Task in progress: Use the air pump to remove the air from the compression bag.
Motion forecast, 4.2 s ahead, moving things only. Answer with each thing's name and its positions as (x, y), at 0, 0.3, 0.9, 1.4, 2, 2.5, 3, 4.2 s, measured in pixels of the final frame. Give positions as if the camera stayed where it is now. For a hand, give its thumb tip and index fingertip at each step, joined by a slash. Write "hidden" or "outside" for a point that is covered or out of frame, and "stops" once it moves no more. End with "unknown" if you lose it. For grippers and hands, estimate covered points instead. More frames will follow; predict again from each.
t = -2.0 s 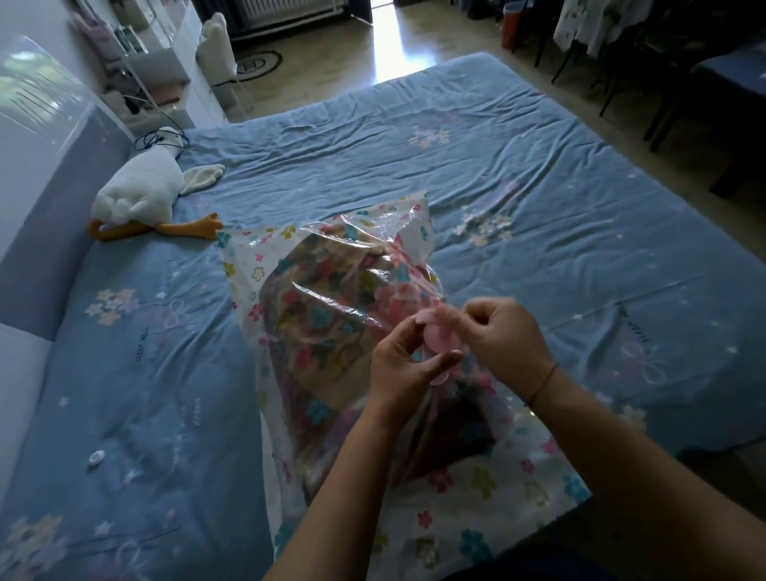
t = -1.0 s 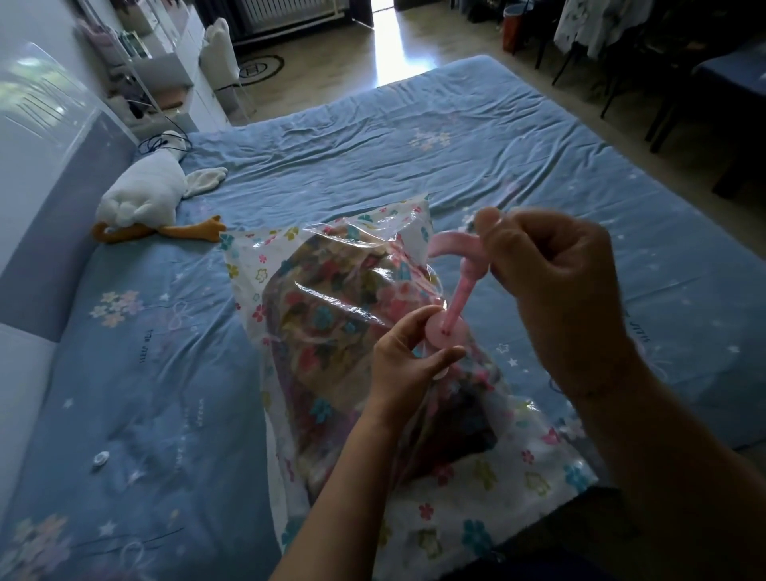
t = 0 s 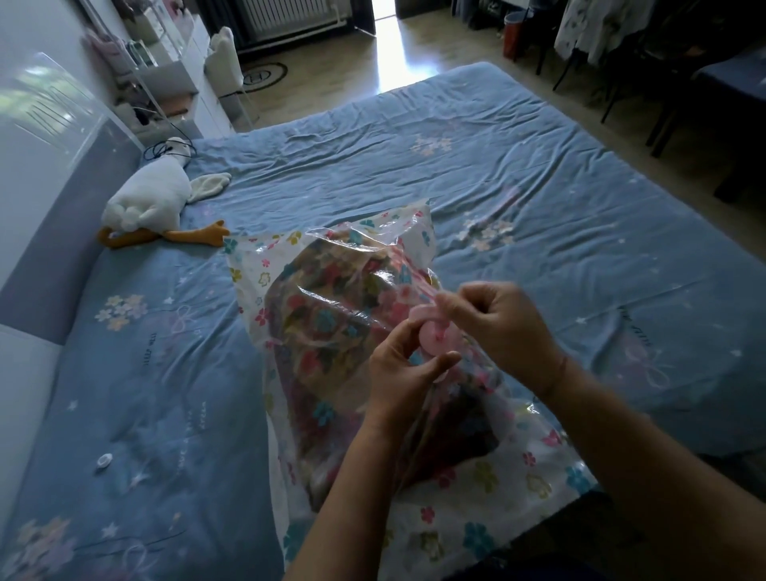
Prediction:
pink hand air pump: (439, 334) (447, 320) (439, 338) (438, 334) (442, 325) (439, 331) (439, 340) (438, 323)
right hand: (435, 291)/(455, 332) (481, 218)/(476, 266) (439, 315)/(458, 344) (432, 303)/(454, 332) (463, 235)/(468, 281) (433, 289)/(456, 318) (433, 317)/(467, 341) (430, 275)/(450, 316)

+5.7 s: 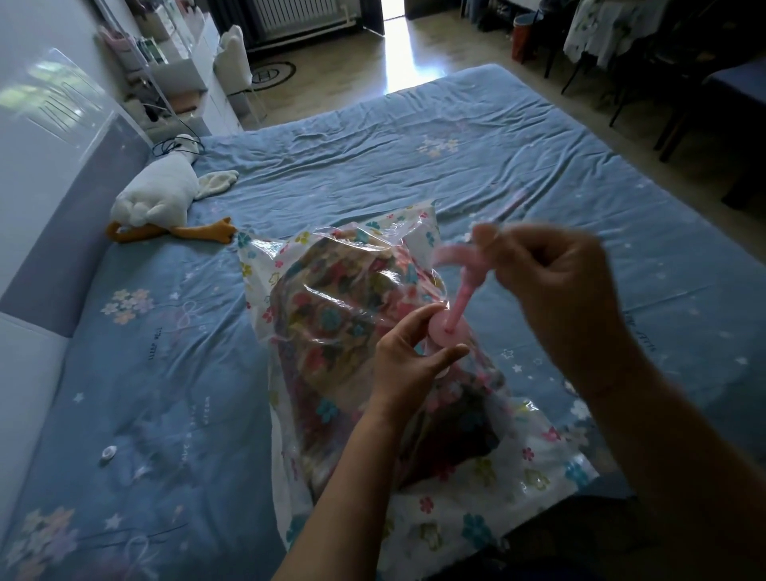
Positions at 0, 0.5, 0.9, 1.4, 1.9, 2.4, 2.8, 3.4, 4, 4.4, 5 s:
pink hand air pump: (452, 319) (454, 316) (453, 316) (449, 319) (442, 331) (444, 331) (441, 335) (445, 314) (445, 325) (450, 323) (444, 328)
right hand: (479, 223)/(472, 274) (476, 210)/(490, 270) (481, 205)/(485, 258) (461, 247)/(473, 292) (432, 297)/(462, 339) (436, 294)/(471, 337) (433, 303)/(469, 340) (457, 213)/(474, 265) (440, 274)/(465, 318) (461, 255)/(480, 304) (437, 296)/(470, 332)

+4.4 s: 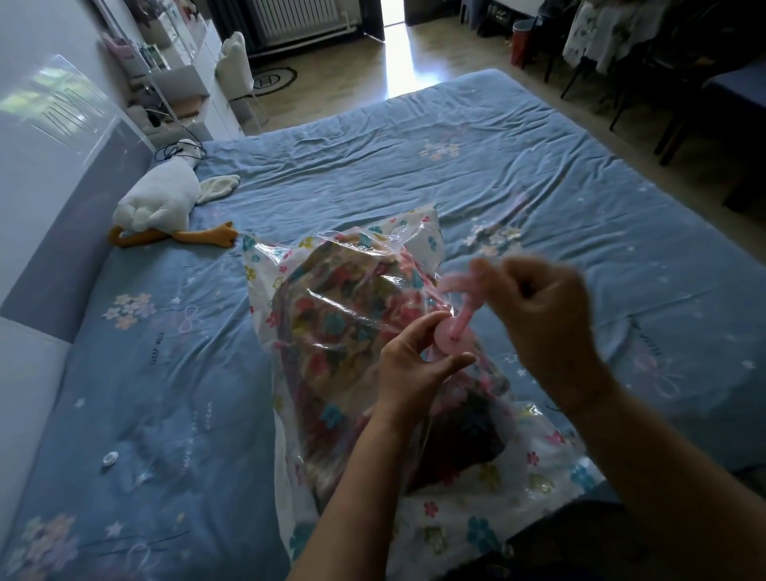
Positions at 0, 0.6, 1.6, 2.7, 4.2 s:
pink hand air pump: (457, 328) (451, 333) (456, 319) (446, 336) (447, 313)
right hand: (470, 259)/(489, 309) (445, 300)/(478, 337) (481, 219)/(492, 268) (440, 307)/(471, 340) (479, 210)/(478, 258)

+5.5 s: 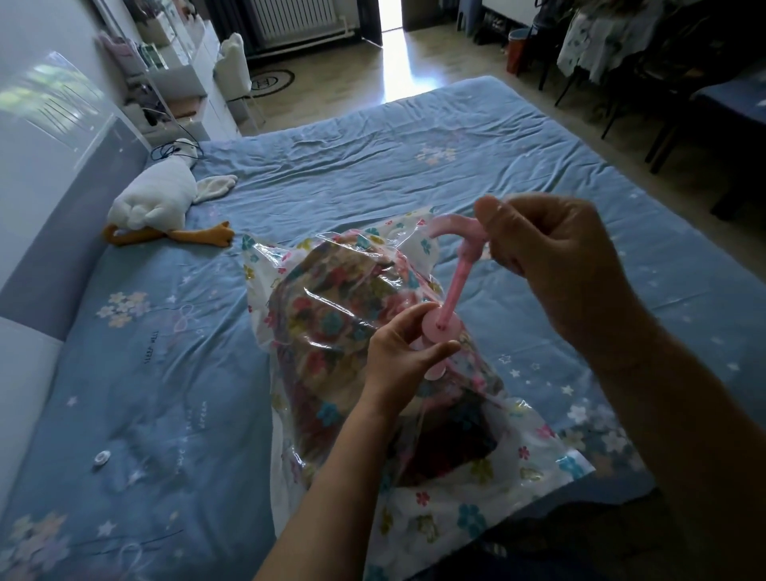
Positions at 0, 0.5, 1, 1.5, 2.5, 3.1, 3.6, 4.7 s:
pink hand air pump: (446, 313) (444, 321) (439, 329) (441, 329) (443, 315) (441, 320) (438, 332) (448, 319)
right hand: (479, 198)/(477, 252) (444, 263)/(454, 303) (434, 297)/(453, 334) (426, 304)/(462, 336) (460, 224)/(475, 275) (438, 277)/(457, 321) (424, 305)/(457, 341) (493, 203)/(488, 265)

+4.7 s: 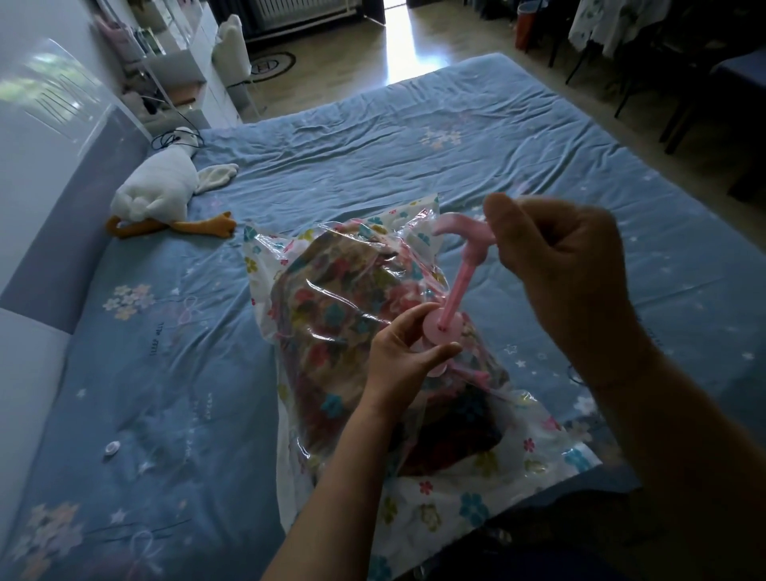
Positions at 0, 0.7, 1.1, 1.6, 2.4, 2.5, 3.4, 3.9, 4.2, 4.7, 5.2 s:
pink hand air pump: (448, 315) (447, 328) (441, 334) (440, 324) (442, 332) (440, 324) (445, 314) (441, 314) (440, 321) (441, 319) (443, 315)
right hand: (494, 193)/(488, 261) (444, 289)/(468, 332) (438, 298)/(467, 342) (442, 271)/(472, 319) (438, 303)/(447, 338) (446, 257)/(467, 310) (475, 221)/(482, 278) (457, 222)/(479, 278) (438, 279)/(466, 313) (453, 242)/(470, 291) (464, 217)/(476, 273)

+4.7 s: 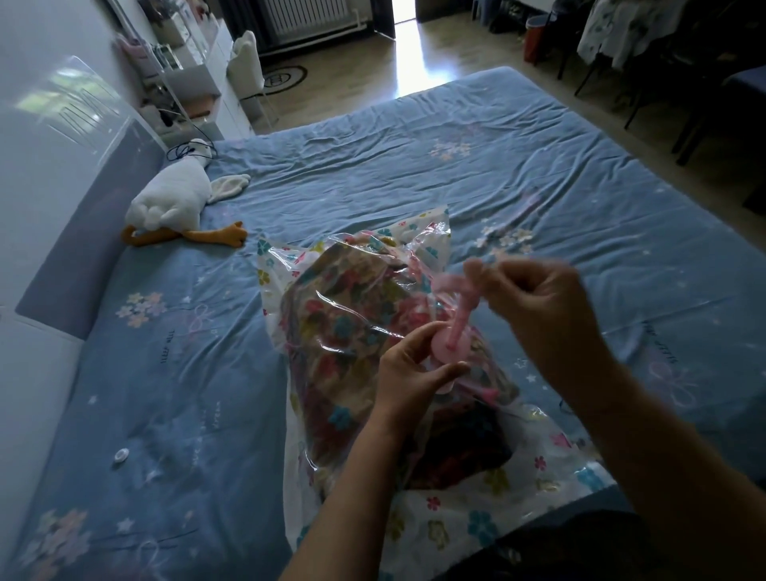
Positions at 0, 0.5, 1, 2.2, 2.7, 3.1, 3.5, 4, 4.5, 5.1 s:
right hand: (467, 262)/(483, 311) (478, 239)/(490, 295) (458, 269)/(492, 312) (465, 253)/(483, 302) (459, 240)/(473, 286) (468, 237)/(478, 281) (452, 250)/(458, 289) (470, 232)/(482, 277) (459, 247)/(464, 289) (441, 318)/(473, 350)

